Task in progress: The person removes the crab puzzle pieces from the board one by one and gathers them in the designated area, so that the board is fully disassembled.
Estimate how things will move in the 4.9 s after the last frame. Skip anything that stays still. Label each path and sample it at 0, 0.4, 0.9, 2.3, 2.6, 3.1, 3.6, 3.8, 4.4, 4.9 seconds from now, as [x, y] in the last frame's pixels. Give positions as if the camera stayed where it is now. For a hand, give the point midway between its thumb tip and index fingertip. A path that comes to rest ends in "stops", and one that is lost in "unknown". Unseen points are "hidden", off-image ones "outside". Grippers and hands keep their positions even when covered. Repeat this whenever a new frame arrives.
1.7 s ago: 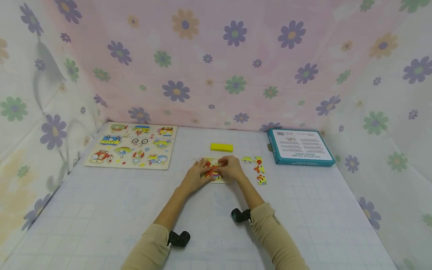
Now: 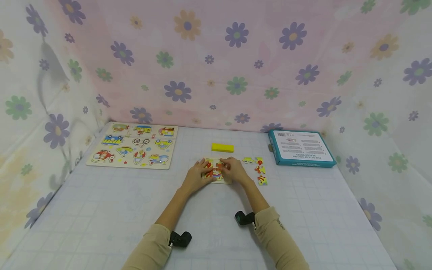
orange crab body puzzle piece: [221, 166] [223, 165] [250, 170] stops
purple patterned puzzle piece: [218, 176] [218, 176] [218, 176] [218, 176] [218, 176] [218, 176] [218, 176] [218, 177] [217, 175] [225, 171]
right hand: [224, 164] [228, 164] [255, 169] [256, 172] [256, 171] [239, 168] [218, 177] [218, 177] [220, 174] [232, 171]

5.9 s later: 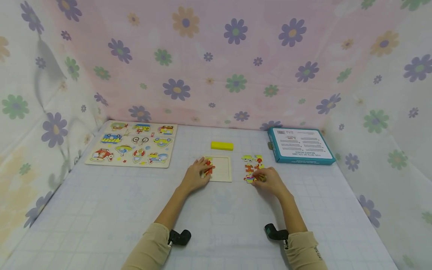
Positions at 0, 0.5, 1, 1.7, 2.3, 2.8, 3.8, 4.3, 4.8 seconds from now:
purple patterned puzzle piece: [250, 180] [247, 177] [242, 176] [248, 178] stops
red crab claw puzzle piece: [209, 162] [209, 162] [209, 162] [209, 162] [209, 162] [209, 162] [213, 162] [218, 163] [221, 162]
right hand: [257, 180] [253, 178] [248, 175] [255, 179] [255, 181] [225, 170] [219, 163] [224, 164] [228, 162]

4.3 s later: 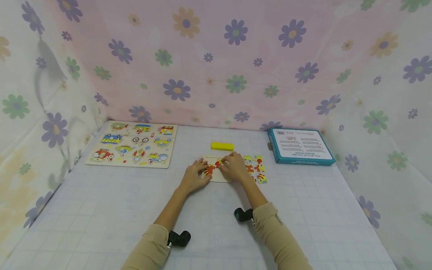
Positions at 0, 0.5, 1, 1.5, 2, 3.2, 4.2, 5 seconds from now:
red crab claw puzzle piece: [218, 164] [221, 163] [237, 159] stops
orange crab legs puzzle piece: [210, 169] [210, 169] [210, 169] [210, 169] [210, 169] [216, 166] [240, 170] [238, 169]
right hand: [224, 165] [227, 162] [242, 158] [241, 159] [231, 159] [217, 165] [244, 169] [242, 169]

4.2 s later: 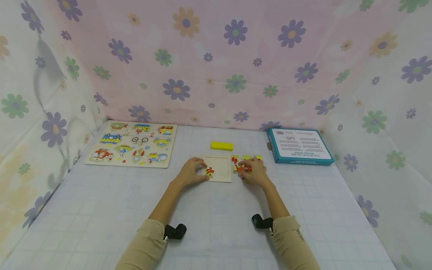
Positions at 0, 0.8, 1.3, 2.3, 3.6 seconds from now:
red and yellow striped puzzle piece: [210, 173] [210, 173] [210, 173] [211, 170] [238, 178]
right hand: [243, 169] [241, 168] [240, 168] [214, 172] [242, 181]

